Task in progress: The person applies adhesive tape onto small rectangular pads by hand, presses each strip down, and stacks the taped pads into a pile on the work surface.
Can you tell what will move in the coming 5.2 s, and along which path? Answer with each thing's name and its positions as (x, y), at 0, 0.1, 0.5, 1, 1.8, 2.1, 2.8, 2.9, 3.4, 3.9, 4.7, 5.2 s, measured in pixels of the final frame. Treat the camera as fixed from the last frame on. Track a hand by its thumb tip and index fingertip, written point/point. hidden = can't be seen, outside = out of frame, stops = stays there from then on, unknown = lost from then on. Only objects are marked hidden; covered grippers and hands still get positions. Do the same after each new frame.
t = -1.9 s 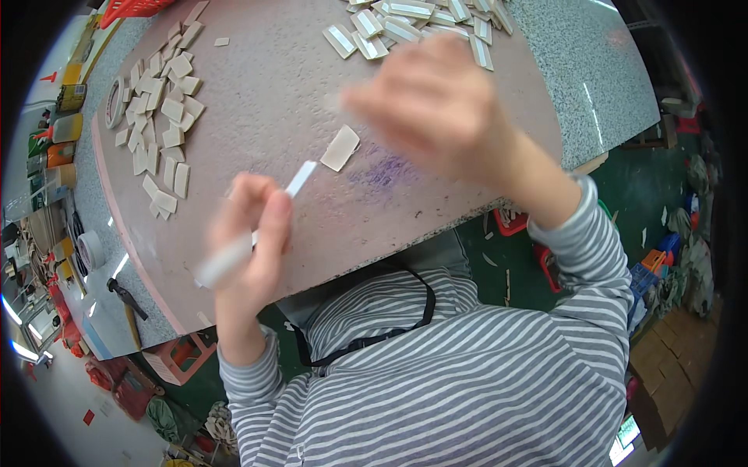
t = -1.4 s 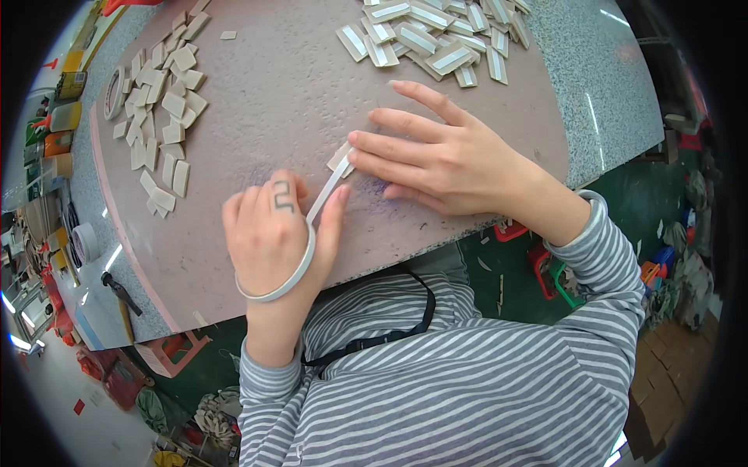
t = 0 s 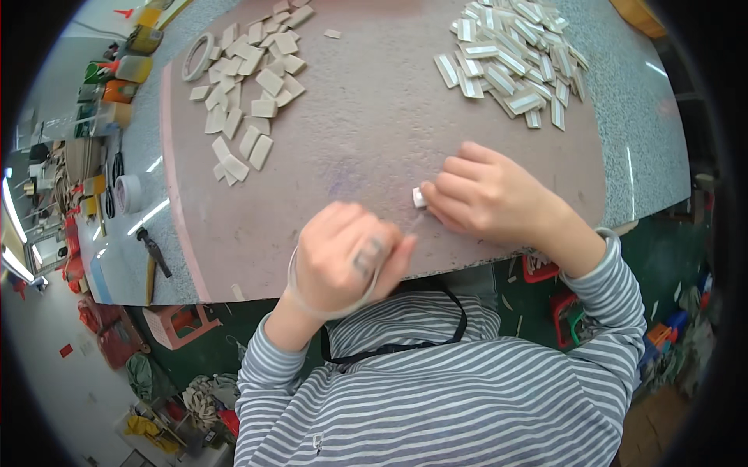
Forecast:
thin white tape roll: (333, 286) (321, 248) (250, 183) (340, 223) (350, 263) (354, 262) (300, 244) (329, 231) (329, 245) (377, 249) (336, 280) (390, 250)
small beige rectangular pad: (422, 197) (428, 124) hidden hidden hidden hidden hidden hidden hidden hidden hidden hidden
small beige rectangular pad: hidden hidden hidden (416, 199) (429, 213) (428, 213) (418, 193) (426, 189) (414, 191) (493, 78) hidden hidden
left hand: (399, 239)/(389, 248) (379, 206)/(367, 202) (294, 128)/(273, 111) (409, 190)/(385, 161) (418, 220)/(409, 227) (428, 223)/(406, 221) (366, 206)/(358, 211) (396, 195)/(390, 202) (400, 195)/(382, 199) (446, 214)/(434, 222) (400, 224)/(386, 232) (457, 208)/(441, 210)
right hand: (444, 202)/(427, 184) (451, 141)/(451, 126) (378, 151)/(379, 126) (418, 190)/(413, 194) (479, 231)/(508, 235) (445, 259)/(450, 240) (422, 187)/(415, 175) (442, 176)/(439, 162) (438, 224)/(429, 191) (513, 113)/(505, 93) (458, 227)/(454, 214) (470, 250)/(471, 232)

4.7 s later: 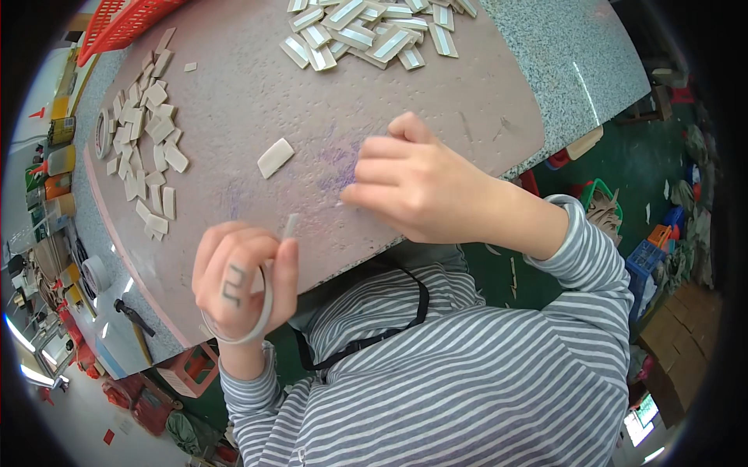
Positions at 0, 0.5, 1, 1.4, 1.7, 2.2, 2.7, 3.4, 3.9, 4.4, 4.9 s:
thin white tape roll: (240, 309) (302, 256) (243, 336) (222, 223) (202, 242) (192, 300) (246, 238) (189, 227) (263, 302) (214, 226) (219, 219)
small beige rectangular pad: (345, 201) (361, 190) (351, 194) hidden hidden hidden hidden hidden hidden hidden hidden
small beige rectangular pad: (276, 158) (276, 158) (276, 158) (276, 158) (276, 159) (290, 169) (305, 181) hidden hidden hidden hidden
small beige rectangular pad: hidden hidden hidden hidden hidden hidden hidden hidden hidden (288, 184) (302, 193)
left hand: (288, 233)/(273, 247) (358, 189)/(344, 196) (287, 264)/(274, 282) (269, 159)/(263, 172) (247, 184)/(226, 194) (207, 238)/(201, 252) (300, 181)/(291, 190) (202, 169)/(179, 156) (309, 260)/(310, 247) (264, 173)/(234, 159) (253, 156)/(234, 148)
right hand: (368, 207)/(359, 196) (394, 226)/(387, 208) (378, 206)/(358, 195) (316, 147)/(294, 120) (304, 189)/(285, 157) (303, 193)/(298, 189) (345, 213)/(322, 180) (317, 68)/(307, 65) (194, 122)/(189, 119) (279, 166)/(265, 153) (303, 187)/(303, 177)

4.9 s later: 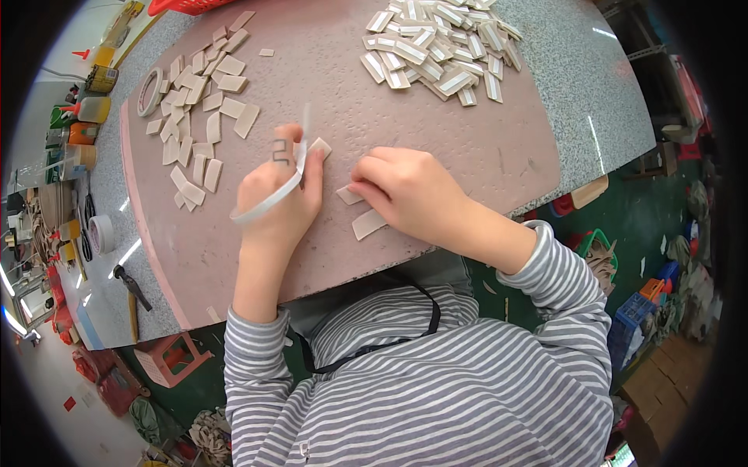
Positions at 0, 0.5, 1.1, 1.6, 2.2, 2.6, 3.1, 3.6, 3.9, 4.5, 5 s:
thin white tape roll: (267, 201) (305, 276) (251, 309) (327, 275) (275, 247) (300, 267) (243, 291) (307, 260) (290, 339) (272, 223) (231, 264)
small beige rectangular pad: (369, 223) (369, 223) (358, 230) (384, 223) (392, 63) hidden hidden hidden hidden hidden hidden
small beige rectangular pad: (352, 194) (361, 191) (361, 191) (361, 191) (361, 191) (356, 196) (359, 210) (367, 201) (367, 203) hidden hidden
small beige rectangular pad: (318, 151) (312, 157) (312, 157) (312, 157) (312, 157) (312, 157) (312, 157) (312, 157) (312, 157) (310, 162) (329, 174)
left hand: (313, 151)/(297, 138) (362, 230)/(351, 235) (298, 251)/(288, 265) (383, 230)/(367, 233) (331, 199)/(329, 221) (347, 201)/(330, 209) (283, 222)/(275, 239) (362, 208)/(344, 213) (363, 278)/(354, 294) (309, 164)/(295, 176) (270, 204)/(257, 214)
right hand: (357, 187)/(357, 179) (409, 245)/(408, 231) (388, 237)/(369, 227) (409, 263)/(397, 227) (411, 106)/(415, 95) (394, 219)/(377, 189) (375, 219)/(372, 212) (402, 231)/(390, 201) (386, 226)/(370, 201) (346, 171)/(326, 156) (332, 166)/(327, 164)

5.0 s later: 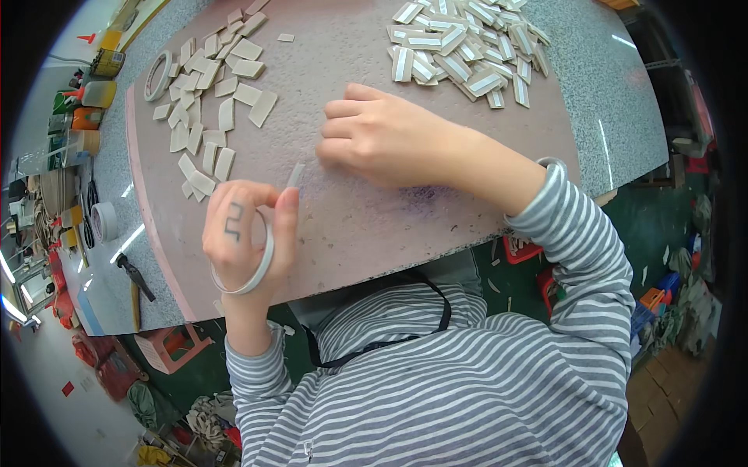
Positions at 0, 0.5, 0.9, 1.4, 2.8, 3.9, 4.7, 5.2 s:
thin white tape roll: (243, 263) (296, 222) (283, 268) (318, 282) (301, 251) (321, 259) (302, 224) (278, 275)
small beige rectangular pad: (349, 169) (369, 183) (358, 186) hidden hidden hidden hidden hidden
small beige rectangular pad: (263, 109) (263, 109) (263, 109) (383, 204) (388, 215) (395, 213) hidden hidden
left hand: (287, 200)/(272, 210) (362, 182)/(347, 188) (345, 224)/(329, 227) (383, 266)/(376, 239) (376, 217)/(364, 223) (391, 216)/(373, 216) (365, 175)/(356, 182) (351, 213)/(338, 222)
right hand: (351, 160)/(346, 157) (403, 209)/(395, 184) (378, 212)/(363, 184) (296, 101)/(295, 95) (424, 254)/(426, 236) (416, 254)/(411, 223) (432, 143)/(432, 126) (386, 199)/(386, 175)

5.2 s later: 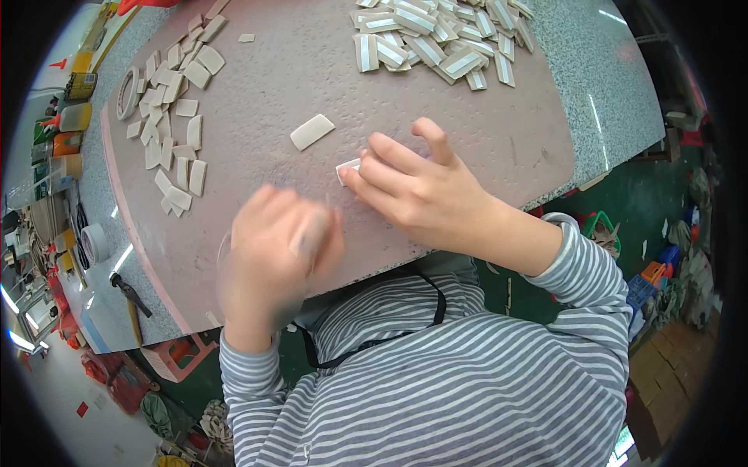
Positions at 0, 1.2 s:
thin white tape roll: (259, 286) (246, 246)
left hand: (329, 215)/(315, 226) (312, 186)/(292, 177)
right hand: (366, 196)/(364, 171) (376, 193)/(375, 183)

